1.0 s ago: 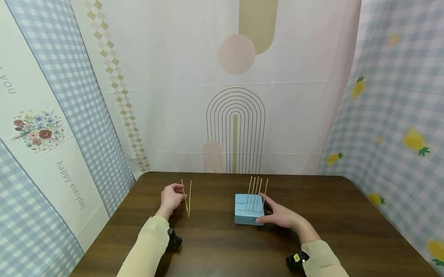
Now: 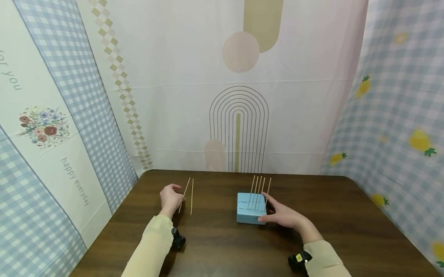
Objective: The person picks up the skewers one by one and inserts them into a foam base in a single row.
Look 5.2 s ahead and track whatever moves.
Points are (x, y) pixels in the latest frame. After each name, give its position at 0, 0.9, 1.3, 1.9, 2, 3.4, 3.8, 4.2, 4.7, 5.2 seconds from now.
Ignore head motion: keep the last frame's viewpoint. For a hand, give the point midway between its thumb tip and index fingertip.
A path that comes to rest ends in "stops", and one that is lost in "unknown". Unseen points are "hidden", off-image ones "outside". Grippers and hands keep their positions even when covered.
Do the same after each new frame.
thin bamboo skewer: (185, 195) (182, 191) (190, 185) (214, 183) (220, 184) (242, 184) (245, 184) (245, 186) (247, 189) (247, 190)
left hand: (184, 193) (181, 190) (190, 185) (216, 185) (223, 184) (246, 184) (247, 187) (248, 189) (248, 193) (248, 195)

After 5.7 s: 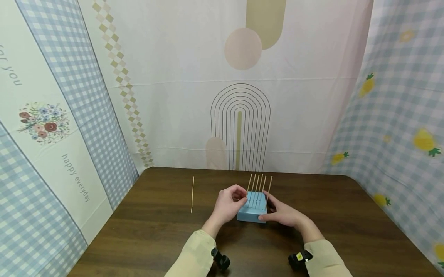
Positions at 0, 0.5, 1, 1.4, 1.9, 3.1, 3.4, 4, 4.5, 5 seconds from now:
left hand: (249, 196) (250, 196) (250, 196) (250, 196) (251, 195) (197, 189) (196, 190) (197, 194) stops

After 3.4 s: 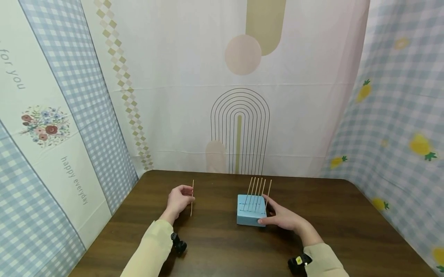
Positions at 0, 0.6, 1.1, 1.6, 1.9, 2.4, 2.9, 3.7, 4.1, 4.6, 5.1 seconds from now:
thin bamboo skewer: (192, 198) (192, 198) (196, 198) (198, 198) (203, 194) (207, 188) (214, 189) (231, 187) (236, 186) (238, 188) (239, 190)
left hand: (195, 194) (196, 198) (194, 199) (196, 198) (201, 196) (211, 192) (219, 190) (236, 188) (240, 190) (242, 191) (243, 194)

